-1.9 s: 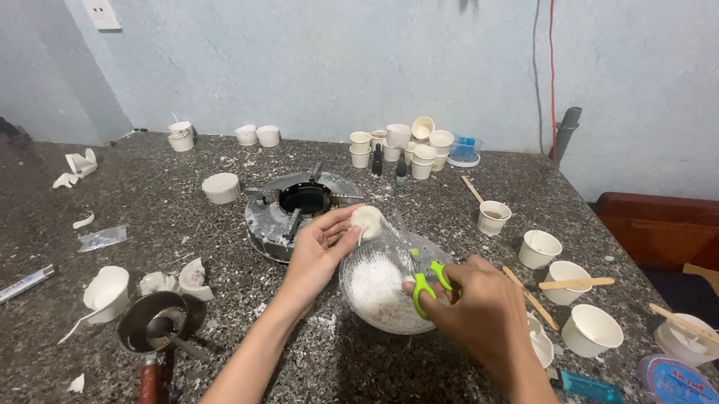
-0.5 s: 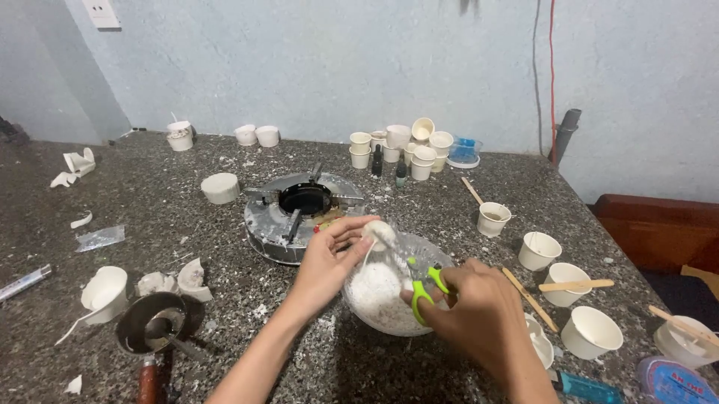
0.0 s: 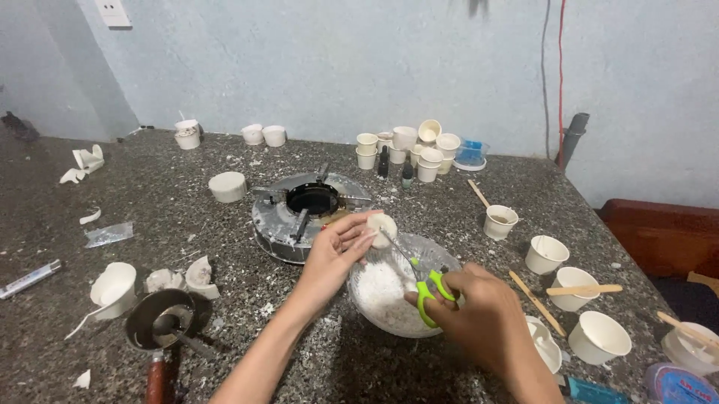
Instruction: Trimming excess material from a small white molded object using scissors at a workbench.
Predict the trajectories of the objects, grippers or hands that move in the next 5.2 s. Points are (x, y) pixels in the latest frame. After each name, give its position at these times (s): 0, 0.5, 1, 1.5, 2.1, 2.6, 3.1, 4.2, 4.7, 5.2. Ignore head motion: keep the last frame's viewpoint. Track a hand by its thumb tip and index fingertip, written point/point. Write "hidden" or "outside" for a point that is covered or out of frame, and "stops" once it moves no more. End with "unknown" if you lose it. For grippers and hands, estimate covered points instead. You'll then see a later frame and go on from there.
small white molded candle with wick: (381, 230) (381, 220) (374, 214) (369, 211) (376, 219) (379, 227) (379, 231) (377, 228) (376, 226) (381, 234)
left hand: (372, 242)/(377, 214) (388, 247)/(376, 200) (378, 235)/(367, 201) (374, 234)/(359, 194) (370, 228)/(369, 210) (372, 235)/(376, 217) (371, 235)/(378, 216) (372, 232)/(375, 216) (372, 232)/(373, 216) (376, 236)/(377, 221)
right hand: (414, 300)/(459, 314) (415, 293)/(455, 316) (413, 290)/(447, 307) (415, 290)/(453, 310) (415, 292)/(456, 311) (434, 294)/(459, 310) (411, 302)/(456, 315) (423, 290)/(468, 312) (427, 295)/(465, 315) (415, 296)/(453, 312)

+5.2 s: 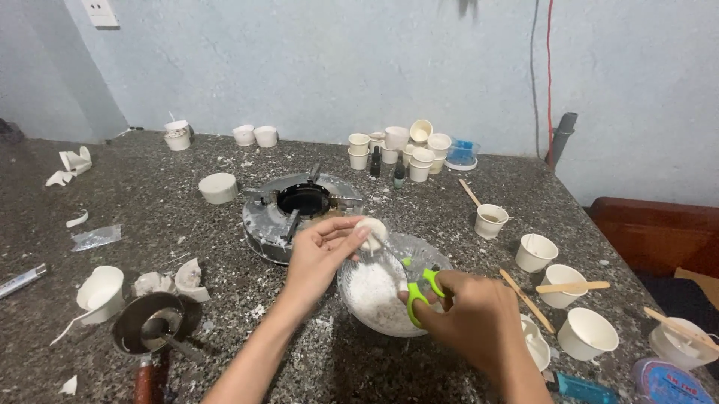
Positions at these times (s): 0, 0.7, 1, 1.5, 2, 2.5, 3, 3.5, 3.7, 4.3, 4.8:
small white molded candle with wick: (372, 233) (351, 229) (356, 233) (369, 232) (375, 233) (375, 231) (368, 227) (367, 230) (373, 231) stops
left hand: (367, 235)/(368, 221) (344, 223)/(361, 210) (341, 215)/(372, 215) (356, 224)/(381, 239) (361, 230)/(383, 239) (365, 235)/(382, 232) (357, 229)/(376, 225) (358, 224)/(365, 255) (364, 230)/(386, 232) (372, 236)/(384, 225) (372, 238)/(385, 229)
right hand: (406, 295)/(444, 311) (406, 302)/(444, 320) (397, 303)/(442, 322) (408, 290)/(446, 313) (417, 308)/(449, 306) (406, 306)/(443, 312) (424, 301)/(453, 308) (406, 307)/(443, 315) (406, 306)/(444, 313) (412, 303)/(443, 298) (406, 305)/(446, 302)

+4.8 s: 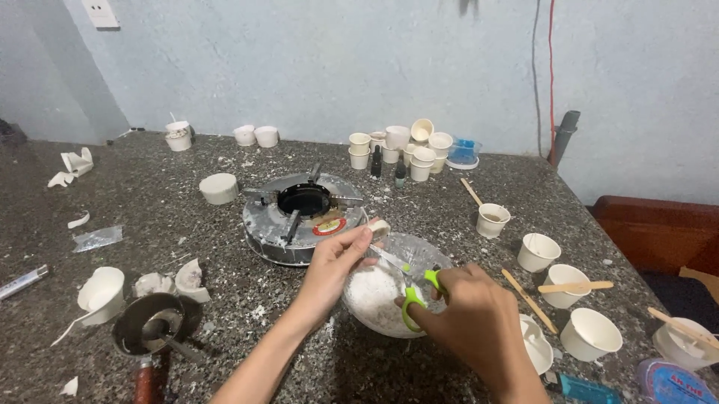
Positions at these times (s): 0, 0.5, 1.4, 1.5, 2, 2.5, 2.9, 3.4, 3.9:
small white molded candle with wick: (377, 230) (369, 221) (354, 220) (357, 221) (389, 249) (396, 259) (396, 258) (398, 259) (377, 247)
green-handled scissors: (409, 278) (411, 265) (412, 273) (413, 270) (434, 257) (439, 260) (454, 253) stops
left hand: (371, 238)/(385, 229) (363, 232)/(378, 230) (365, 241)/(347, 195) (367, 244)/(349, 196) (392, 275)/(393, 227) (398, 284)/(400, 242) (404, 283)/(405, 235) (388, 253)/(413, 244) (363, 233)/(396, 226)
right hand: (406, 305)/(446, 302) (426, 295)/(451, 305) (404, 296)/(440, 303) (405, 293)/(444, 305) (407, 281)/(407, 267) (415, 279)/(412, 286) (428, 267)/(422, 269) (423, 270)/(418, 265) (424, 271)/(430, 281)

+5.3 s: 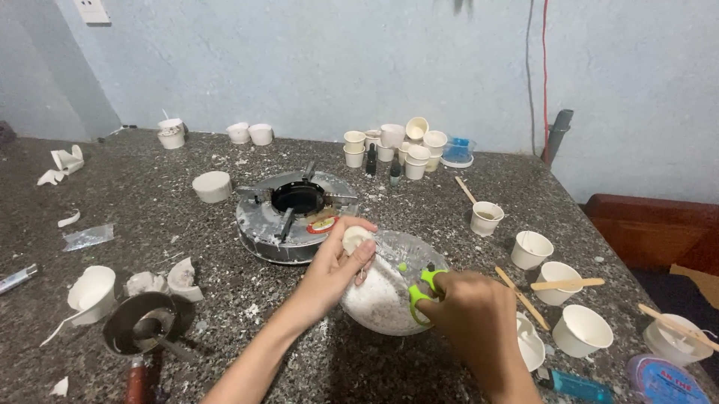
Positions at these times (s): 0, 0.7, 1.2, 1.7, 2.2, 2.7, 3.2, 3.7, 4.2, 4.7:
left hand: (374, 245)/(377, 233) (343, 227)/(365, 220) (373, 244)/(380, 231) (377, 247)/(377, 243) (375, 245)/(375, 239) (343, 228)/(378, 229) (363, 245)/(384, 239) (368, 246)/(375, 246) (332, 220)/(366, 218) (344, 227)/(379, 230)
right hand: (430, 286)/(448, 310) (431, 293)/(457, 318) (423, 298)/(443, 313) (429, 300)/(455, 316) (439, 292)/(449, 321) (426, 300)/(450, 312) (428, 299)/(450, 310) (427, 292)/(442, 317) (445, 296)/(463, 318) (430, 295)/(446, 310)

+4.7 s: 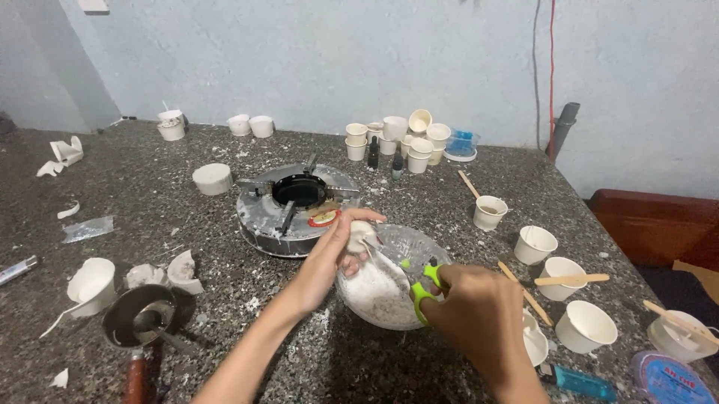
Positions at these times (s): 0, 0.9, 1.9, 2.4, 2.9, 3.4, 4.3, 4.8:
left hand: (348, 220)/(383, 223) (370, 231)/(384, 223) (380, 242)/(387, 226) (380, 240)/(386, 225) (380, 242)/(387, 227) (380, 244)/(382, 235) (373, 235)/(373, 234) (336, 219)/(379, 223)
right hand: (434, 289)/(451, 305) (457, 290)/(460, 314) (438, 285)/(449, 308) (421, 286)/(446, 306) (418, 283)/(443, 304) (426, 288)/(446, 309) (394, 295)/(445, 326) (428, 290)/(448, 314)

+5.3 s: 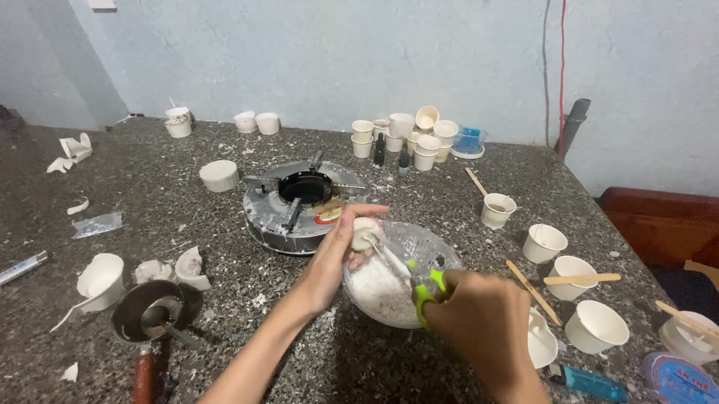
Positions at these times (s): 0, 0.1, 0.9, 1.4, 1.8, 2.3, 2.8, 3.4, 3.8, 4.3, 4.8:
left hand: (345, 216)/(386, 214) (367, 226)/(390, 214) (390, 245)/(387, 237) (390, 242)/(375, 237) (402, 261)/(384, 228) (399, 253)/(387, 235) (395, 253)/(379, 241) (401, 254)/(381, 229) (403, 255)/(391, 235) (399, 256)/(375, 242) (335, 208)/(376, 210)
right hand: (427, 286)/(450, 310) (429, 287)/(450, 311) (426, 294)/(454, 315) (412, 292)/(454, 320) (427, 284)/(453, 314) (425, 294)/(450, 313) (412, 293)/(450, 325) (421, 291)/(457, 320) (431, 289)/(454, 316) (410, 294)/(459, 326) (418, 288)/(468, 309)

